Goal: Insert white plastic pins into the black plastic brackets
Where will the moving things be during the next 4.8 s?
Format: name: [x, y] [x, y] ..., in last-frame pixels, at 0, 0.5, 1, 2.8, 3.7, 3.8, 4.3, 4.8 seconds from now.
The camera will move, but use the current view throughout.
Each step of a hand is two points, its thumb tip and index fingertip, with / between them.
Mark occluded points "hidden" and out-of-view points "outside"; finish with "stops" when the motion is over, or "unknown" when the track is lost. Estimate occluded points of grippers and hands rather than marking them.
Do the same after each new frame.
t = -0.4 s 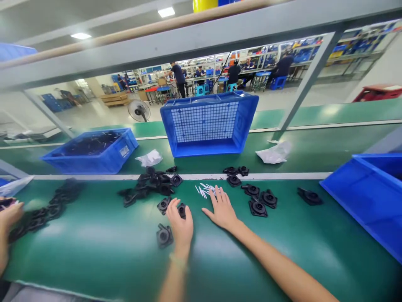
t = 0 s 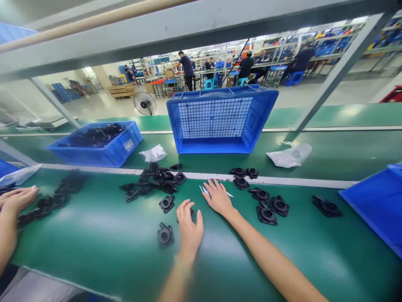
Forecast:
white plastic pin: hidden hidden hidden hidden [224, 189] [229, 187] [289, 142] hidden
left hand: [196, 211]/[195, 204] [207, 217]/[206, 207] [225, 201]/[210, 184] [225, 201]/[212, 185] [223, 198]/[214, 184] [224, 198]/[214, 185] [227, 199]/[214, 185] [227, 202]/[214, 185]
right hand: [204, 193]/[204, 184] [211, 192]/[212, 181] [285, 166]/[289, 154] [222, 187]/[222, 185] [229, 195]/[229, 192] [233, 193]/[232, 192] [301, 141]/[301, 143] [295, 163]/[295, 160]

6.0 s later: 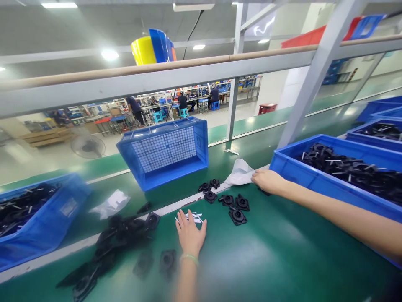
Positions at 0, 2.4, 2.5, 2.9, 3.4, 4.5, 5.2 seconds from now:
clear plastic bag of pins: [241, 174] [248, 188] stops

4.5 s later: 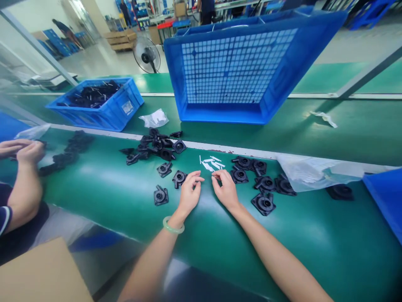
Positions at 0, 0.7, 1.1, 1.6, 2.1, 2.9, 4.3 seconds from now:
black plastic bracket: [180, 179] [180, 179] [180, 179] [180, 179] [180, 179] [192, 171] [203, 177]
white plastic pin: hidden [213, 176] [213, 170] [208, 174] [207, 182] [205, 179] [210, 175]
left hand: [200, 182]/[205, 181] [202, 169]/[201, 167] [199, 157]/[197, 155] [205, 176]/[208, 176] [205, 186]/[208, 186] [188, 166]/[190, 169] [201, 173]/[200, 173]
right hand: [214, 177]/[212, 176] [211, 177]/[208, 179] [215, 174]/[212, 176] [209, 177]/[208, 181] [207, 183]/[210, 192] [210, 178]/[208, 183] [215, 177]/[211, 181]

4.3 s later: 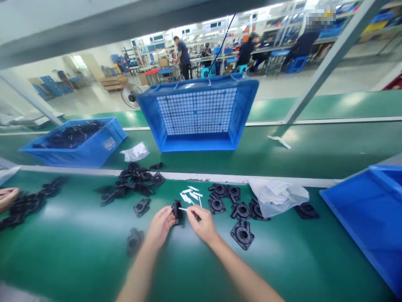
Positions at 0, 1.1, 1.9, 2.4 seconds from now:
right hand: [187, 211]/[185, 216] [185, 216]/[186, 224] stops

